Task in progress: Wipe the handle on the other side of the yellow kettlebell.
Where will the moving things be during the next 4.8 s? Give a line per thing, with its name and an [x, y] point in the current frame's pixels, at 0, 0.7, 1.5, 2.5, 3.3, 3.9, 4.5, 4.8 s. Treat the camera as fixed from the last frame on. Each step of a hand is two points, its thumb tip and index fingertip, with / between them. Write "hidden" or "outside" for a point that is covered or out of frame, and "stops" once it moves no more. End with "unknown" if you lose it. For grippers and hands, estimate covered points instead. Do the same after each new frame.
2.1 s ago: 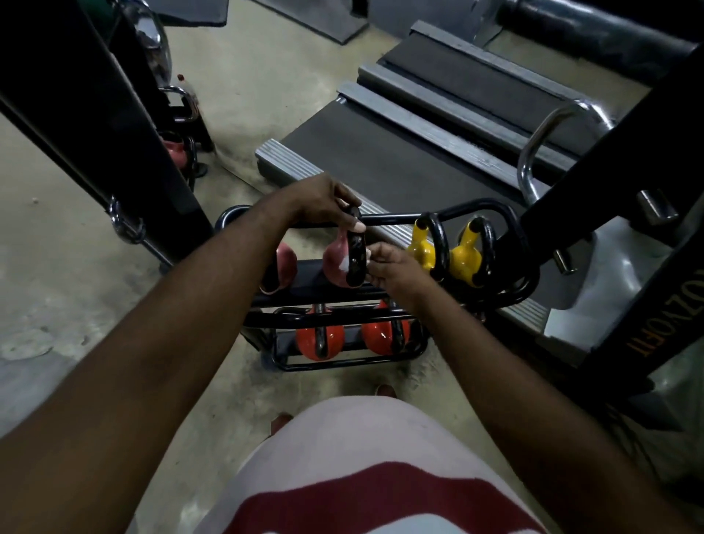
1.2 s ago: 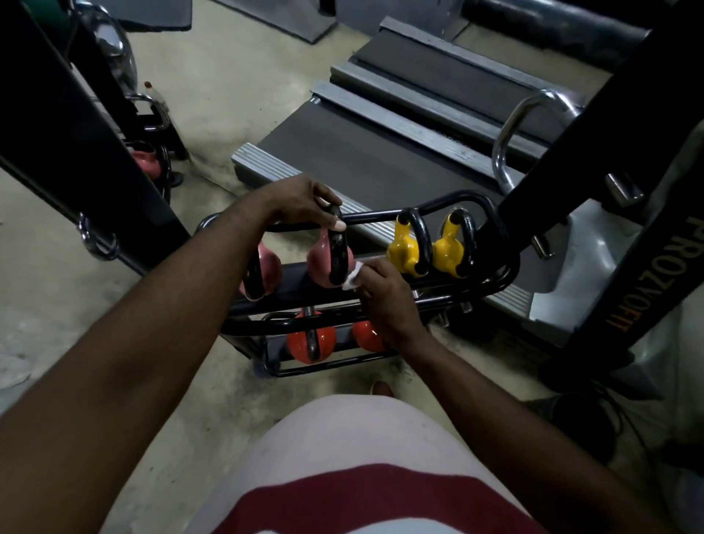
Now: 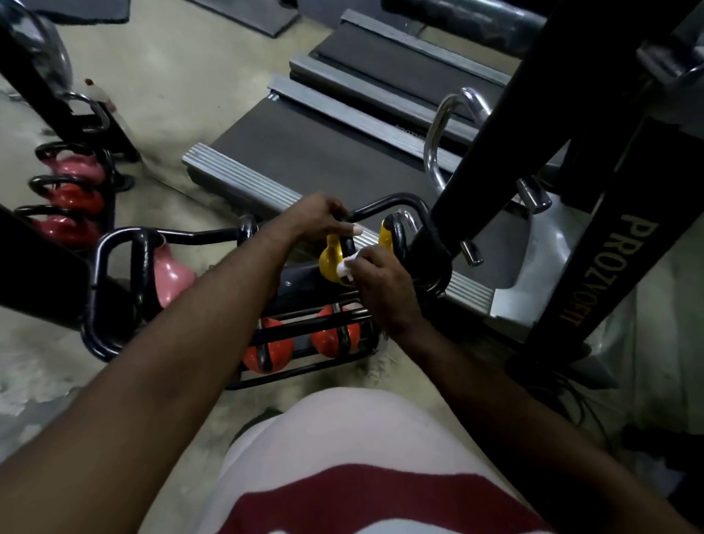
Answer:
small white wipe: [345, 268] [358, 244] [336, 247] [338, 233] [345, 213] [339, 212] [353, 219] [355, 229]
left hand: [362, 233]/[349, 220] [359, 228]/[350, 210] [352, 276]/[338, 269] [348, 286]/[359, 254] [346, 284]/[356, 253] [353, 278]/[355, 254] stops
right hand: [348, 274]/[350, 271] [362, 250]/[359, 245] [360, 257]/[343, 259] [345, 222]/[332, 233] [354, 220]/[349, 221] [337, 210]/[333, 216] [350, 233]/[344, 227] [350, 238]/[345, 231]

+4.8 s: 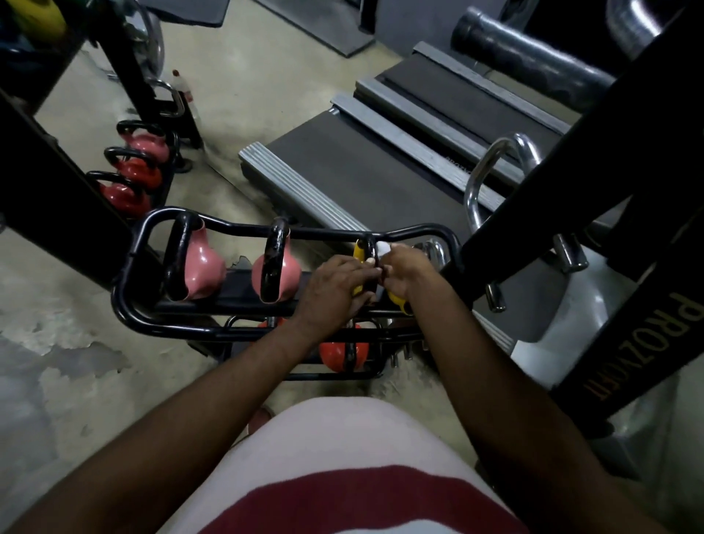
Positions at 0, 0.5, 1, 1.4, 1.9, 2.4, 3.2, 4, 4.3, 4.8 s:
small white wipe: [382, 250] [361, 239] [369, 240] [367, 265] [381, 248] [386, 255] [358, 276] [357, 267] [355, 264] [356, 272]
left hand: [367, 301]/[375, 274] [368, 308]/[383, 294] [362, 305]/[374, 281] [362, 306]/[374, 283] [358, 303]/[374, 285] [380, 240]/[378, 235] [377, 242]/[378, 235] stops
right hand: [374, 257]/[371, 249] [358, 244]/[358, 240] [363, 248]/[369, 237] [361, 269]/[369, 265] [386, 258]/[374, 251] [377, 264]/[368, 252] [355, 271]/[361, 259] [375, 280]/[374, 274] [378, 272]/[376, 270] [354, 282]/[356, 281]

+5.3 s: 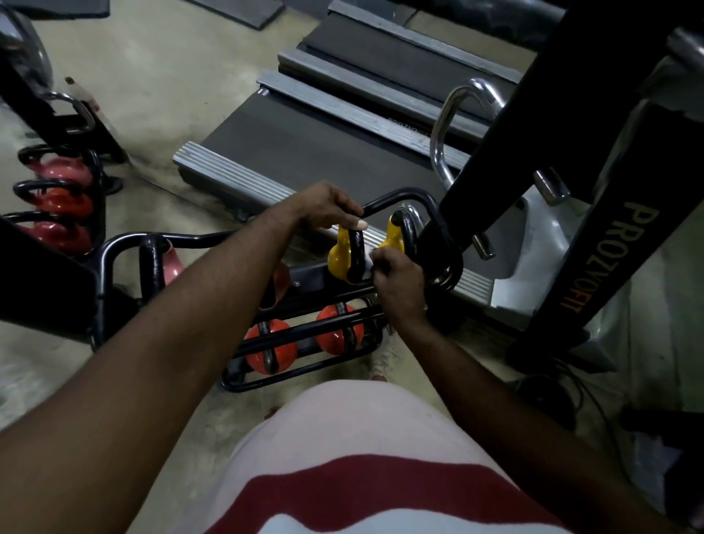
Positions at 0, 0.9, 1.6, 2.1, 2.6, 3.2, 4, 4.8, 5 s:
small white wipe: [368, 268] [367, 274] [408, 263] [412, 273] [420, 261] [397, 267] [406, 228] [443, 247] [433, 235]
left hand: [365, 224]/[363, 214] [368, 227]/[363, 216] [431, 239]/[421, 224] [429, 234]/[416, 223] [426, 239]/[415, 223] [418, 217]/[412, 216] [414, 213]/[408, 214] [419, 206]/[415, 207] [404, 242]/[410, 230]
right hand: [376, 264]/[370, 262] [368, 274]/[369, 269] [402, 268]/[415, 276] [409, 283]/[409, 277] [419, 262]/[422, 262] [402, 273]/[404, 267] [408, 230]/[408, 226] [442, 246]/[441, 240] [437, 237]/[431, 228]

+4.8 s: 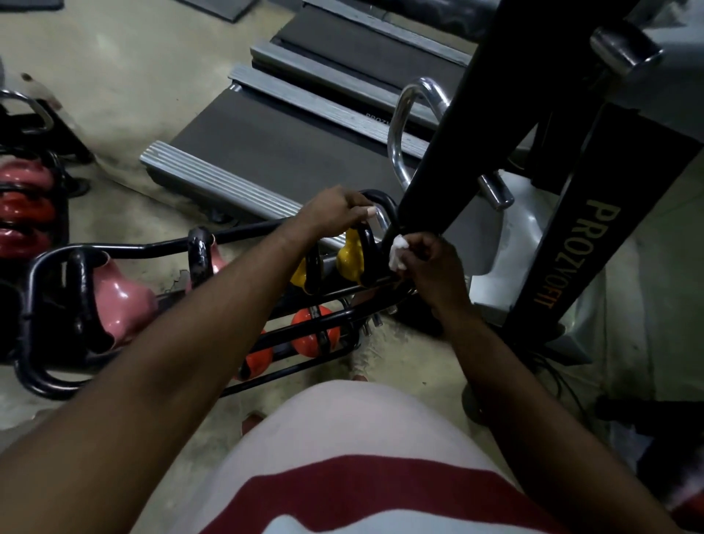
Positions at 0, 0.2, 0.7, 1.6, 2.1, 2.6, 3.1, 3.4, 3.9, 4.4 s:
small white wipe: [398, 252] [388, 240] [358, 219] [351, 218] [350, 214] [349, 210] [369, 221] [370, 218] [352, 218] [360, 223]
left hand: [374, 211]/[372, 211] [355, 249]/[362, 236] [367, 288]/[370, 281] [373, 284]/[376, 263] [370, 290]/[376, 263] [369, 281]/[377, 258] [367, 287]/[376, 263] [366, 285]/[373, 265] [373, 299]/[384, 287] [372, 300]/[382, 288]
right hand: [398, 251]/[397, 246] [392, 242]/[386, 233] [366, 222]/[356, 226] [356, 213]/[346, 216] [344, 225]/[346, 219] [351, 209]/[357, 209] [369, 228]/[363, 231] [372, 224]/[362, 227] [356, 218]/[351, 217] [359, 250]/[365, 248]

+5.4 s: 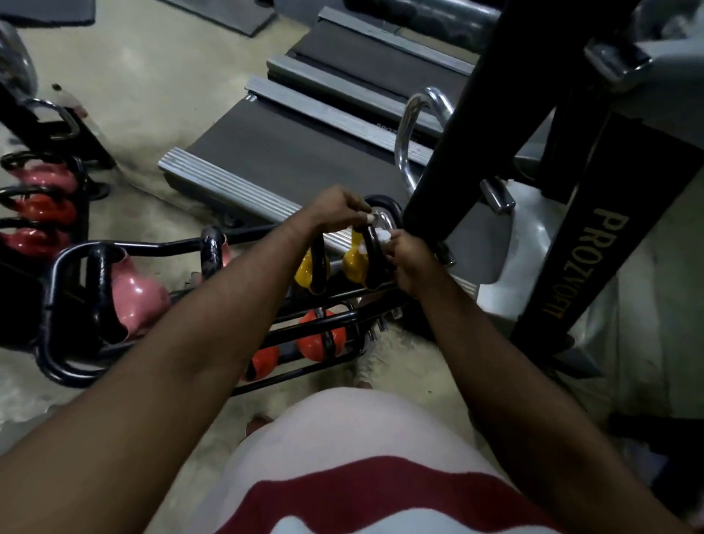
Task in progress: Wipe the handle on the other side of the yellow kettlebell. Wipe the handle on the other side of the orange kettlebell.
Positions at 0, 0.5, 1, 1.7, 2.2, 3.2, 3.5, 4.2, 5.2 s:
small white wipe: [383, 237] [375, 258] [362, 253] [386, 245] [364, 270] [385, 260] [369, 255] [393, 278] [270, 419]
left hand: [369, 221]/[368, 215] [379, 220]/[371, 222] [377, 222]/[372, 219] [379, 224]/[370, 221] [382, 224]/[372, 223] [380, 225]/[372, 221] [379, 225]/[371, 222] [377, 227]/[375, 218] [198, 450]/[208, 438]
right hand: [373, 246]/[367, 244] [369, 262]/[370, 257] [368, 262]/[369, 259] [379, 255]/[372, 258] [367, 283]/[367, 275] [387, 273]/[385, 269] [363, 268]/[364, 263] [394, 270]/[393, 266] [264, 428]/[268, 412]

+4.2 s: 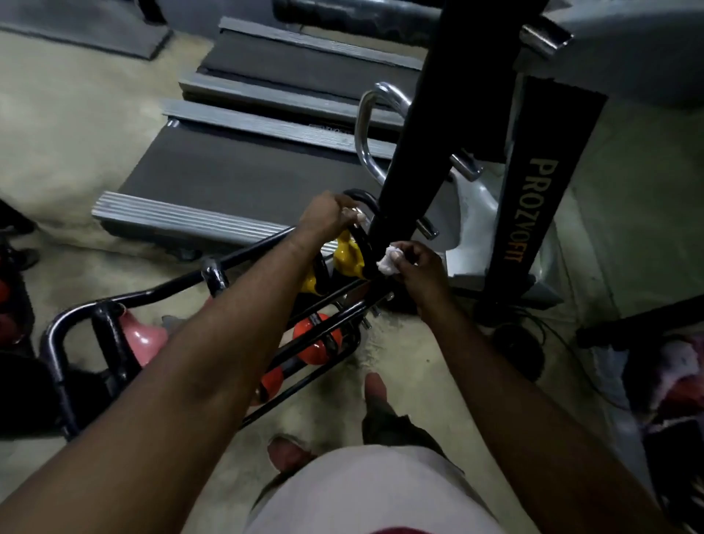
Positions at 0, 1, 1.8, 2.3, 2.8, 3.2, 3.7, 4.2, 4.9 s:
small white wipe: [391, 261] [311, 424] [259, 385] [256, 390] [254, 392] [256, 403] [264, 388] [268, 393] [264, 406]
left hand: [362, 219]/[355, 211] [250, 476]/[256, 463] [248, 370]/[234, 351] [251, 366]/[243, 346] stops
right hand: [389, 253]/[388, 250] [308, 433]/[306, 418] [263, 388]/[260, 379] [264, 397]/[255, 389] [251, 397]/[251, 387] [254, 409]/[251, 405] [264, 391]/[262, 385] [266, 395]/[269, 392] [271, 403]/[265, 403]

